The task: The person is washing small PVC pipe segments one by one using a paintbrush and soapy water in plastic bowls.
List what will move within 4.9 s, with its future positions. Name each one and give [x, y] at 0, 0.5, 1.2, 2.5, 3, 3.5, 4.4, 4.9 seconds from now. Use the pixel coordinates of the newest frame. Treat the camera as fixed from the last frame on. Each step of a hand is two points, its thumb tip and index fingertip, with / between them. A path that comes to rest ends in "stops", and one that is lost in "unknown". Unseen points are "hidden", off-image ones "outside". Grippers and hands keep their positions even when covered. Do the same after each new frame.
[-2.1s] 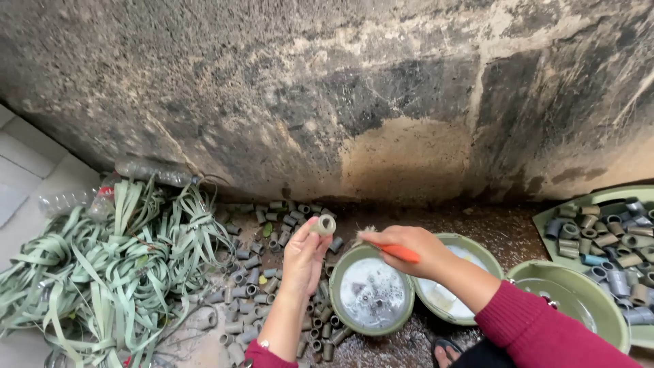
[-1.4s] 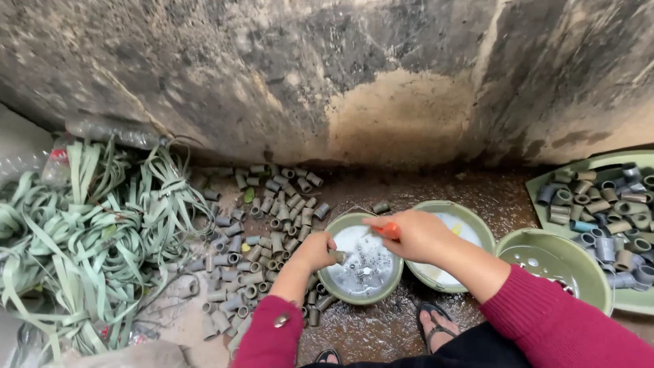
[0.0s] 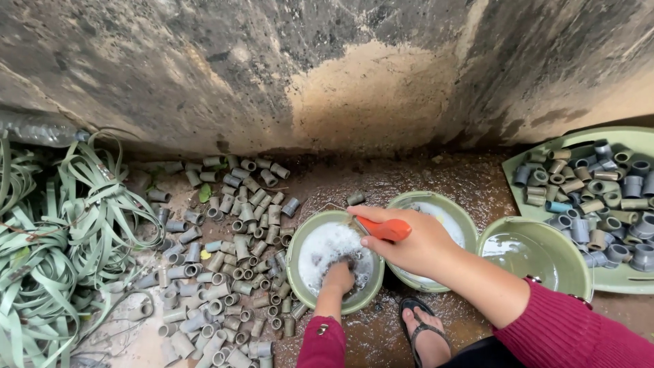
orange-handled paintbrush: [380, 228] [377, 228] [343, 256] [346, 207] [321, 242] [324, 233] [330, 266] [334, 227]
short grey-green PVC pipe segment: hidden hidden [297, 234] [271, 221] [258, 227] [234, 224] [266, 238] [265, 237]
left hand: [353, 277]/[350, 274] [352, 275]/[345, 272] [300, 218]/[304, 228] [253, 215]/[280, 216] [248, 211]/[270, 204] [226, 213]/[241, 221] [250, 224]/[271, 228] [247, 237]/[268, 230]
right hand: [364, 240]/[351, 209] [363, 241]/[350, 211] [342, 267]/[324, 249] [311, 220]/[304, 192] [295, 251]/[281, 227] [320, 244]/[314, 225] [328, 261]/[302, 251] [313, 228]/[312, 245]

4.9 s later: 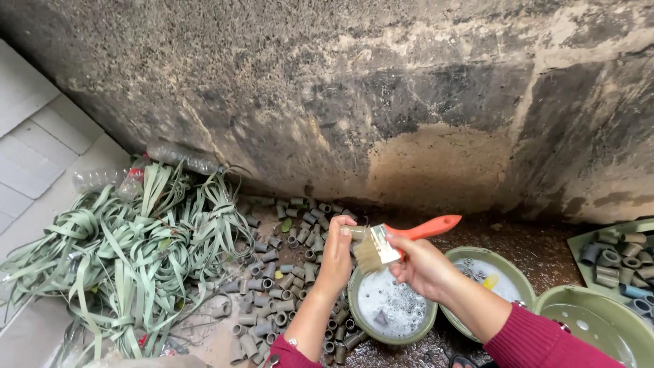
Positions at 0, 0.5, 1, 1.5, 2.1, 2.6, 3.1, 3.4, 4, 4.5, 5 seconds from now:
orange-handled paintbrush: [400, 237] [396, 259] [409, 236] [406, 218] [406, 233] [406, 226] [409, 229] [418, 222] [408, 233] [400, 238] [400, 242]
short grey-green PVC pipe segment: [354, 232] [355, 248] [361, 235] [378, 245] [342, 230] [371, 243] [365, 228] [390, 251] [362, 220] [355, 226] [353, 230]
left hand: [343, 229]/[355, 229] [353, 227]/[367, 253] [361, 242]/[362, 222] [393, 255]/[382, 238] [324, 226]/[346, 216] [377, 253]/[369, 240] [366, 239]/[358, 228] [397, 262]/[388, 249] [360, 231]/[350, 221] [347, 228]/[348, 224] [343, 230]/[356, 215]
right hand: [385, 235]/[382, 250] [388, 255]/[375, 243] [394, 228]/[397, 240] [389, 223]/[394, 220] [391, 239]/[387, 223] [399, 233]/[401, 225] [397, 237]/[395, 222] [401, 224]/[400, 222] [399, 246]/[399, 225] [394, 238]/[383, 225] [392, 245]/[381, 226]

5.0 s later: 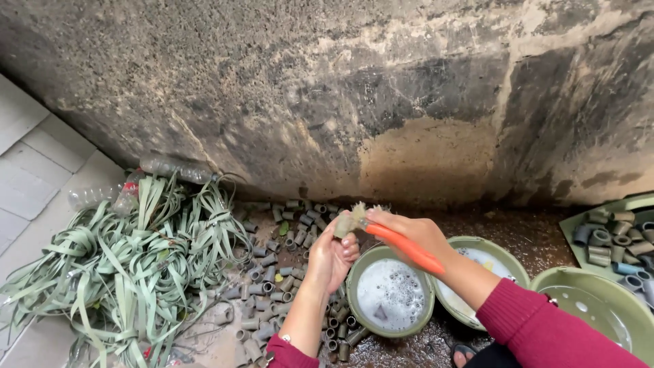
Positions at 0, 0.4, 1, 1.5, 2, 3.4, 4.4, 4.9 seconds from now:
orange-handled paintbrush: [388, 235] [392, 227] [387, 251] [399, 218] [398, 232] [420, 202] [406, 217] [420, 209]
short grey-green PVC pipe segment: [343, 227] [338, 233] [342, 234] [350, 221] [355, 229] [375, 243] [365, 237] [366, 240]
left hand: [333, 228]/[346, 212] [329, 227]/[333, 221] [334, 228]/[340, 225] [344, 221]/[343, 210] [347, 226]/[345, 216] [377, 247]/[379, 233] [375, 247]/[371, 231] [362, 242]/[370, 235]
right hand: [381, 238]/[369, 220] [389, 230]/[381, 214] [380, 247]/[367, 237] [381, 227]/[383, 220] [378, 243]/[381, 250] [400, 210]/[400, 220] [385, 222]/[384, 248] [397, 212]/[391, 238]

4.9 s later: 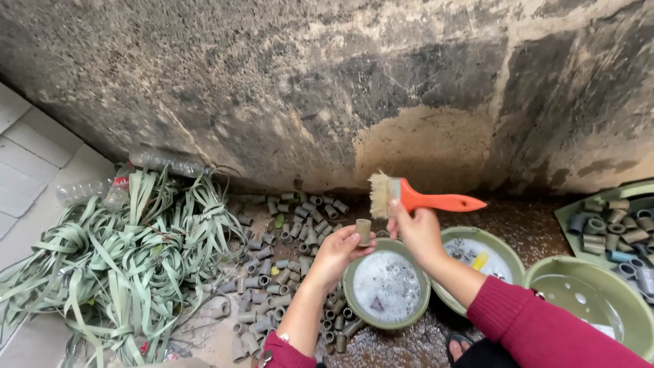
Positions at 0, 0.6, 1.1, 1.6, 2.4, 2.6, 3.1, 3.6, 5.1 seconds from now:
orange-handled paintbrush: [417, 199] [412, 203] [394, 229] [408, 211] [385, 238] [396, 219] [434, 203] [437, 207] [408, 221]
short grey-green PVC pipe segment: [363, 232] [361, 234] [349, 241] [362, 233] [342, 217] [331, 213] hidden hidden hidden
left hand: [359, 234]/[367, 227] [370, 249]/[360, 223] [345, 237]/[361, 246] [355, 233]/[359, 230] [346, 225]/[353, 216] [327, 218]/[338, 208] [424, 273]/[422, 276] [400, 285]/[400, 291] [405, 306]/[405, 305]
right hand: [394, 203]/[388, 229] [391, 208]/[391, 228] [377, 240]/[380, 237] [386, 220]/[386, 226] [372, 238]/[363, 224] [383, 228]/[382, 217] [412, 212]/[420, 216] [418, 217]/[418, 223] [390, 231]/[391, 233]

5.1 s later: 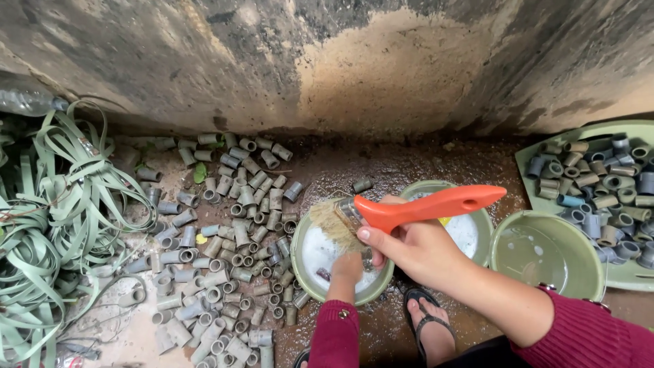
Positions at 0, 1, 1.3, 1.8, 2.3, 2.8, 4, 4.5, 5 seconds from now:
orange-handled paintbrush: [391, 214] [393, 215] [379, 257] [396, 196] [354, 232] [364, 258] [377, 221] [391, 255] [367, 270]
short grey-green PVC pipe segment: hidden [316, 202] [305, 214] [325, 206] [302, 217] [307, 238] [313, 225] [305, 226] [308, 235]
left hand: [359, 266]/[358, 264] [315, 186]/[323, 195] [295, 202]/[303, 214] [322, 209]/[318, 186] [293, 211]/[297, 192] [297, 228]/[310, 235] [305, 225]/[314, 210] [282, 221]/[312, 217] [300, 229]/[323, 215]
right hand: [365, 231]/[365, 231] [374, 227]/[366, 199] [368, 239]/[349, 208] [370, 211]/[368, 210] [342, 246]/[353, 249] [362, 245]/[341, 232] [356, 245]/[352, 240] [379, 243]/[369, 216] [371, 258]/[360, 241]

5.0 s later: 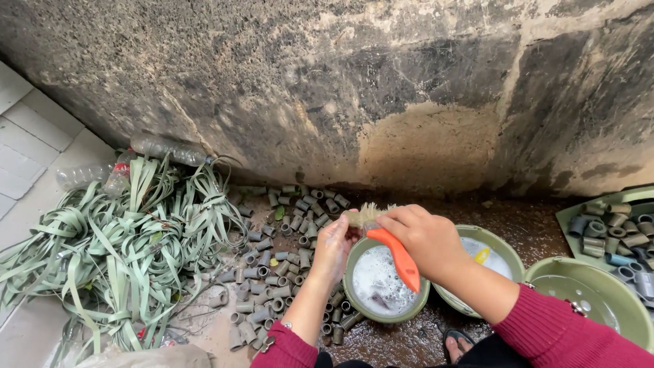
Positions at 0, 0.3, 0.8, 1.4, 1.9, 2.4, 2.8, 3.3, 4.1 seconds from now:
orange-handled paintbrush: [386, 238] [398, 227] [396, 265] [402, 222] [429, 205] [422, 215] [402, 240] [403, 215] [400, 231]
short grey-green PVC pipe segment: [353, 220] [354, 220] [356, 244] [358, 223] [350, 217] [358, 227] [351, 238] [358, 230] [352, 232]
left hand: [348, 213]/[362, 210] [347, 217]/[356, 209] [353, 232]/[358, 254] [343, 218]/[355, 223] [332, 215]/[356, 211] [339, 214]/[362, 221] [354, 224]/[361, 247] [351, 220]/[367, 235] [340, 219]/[359, 234]
right hand: [389, 231]/[382, 220] [381, 238]/[383, 227] [374, 253]/[366, 244] [371, 231]/[377, 225] [405, 203]/[400, 211] [393, 219]/[403, 223] [369, 246]/[370, 235] [374, 222]/[378, 222] [385, 237]/[379, 232]

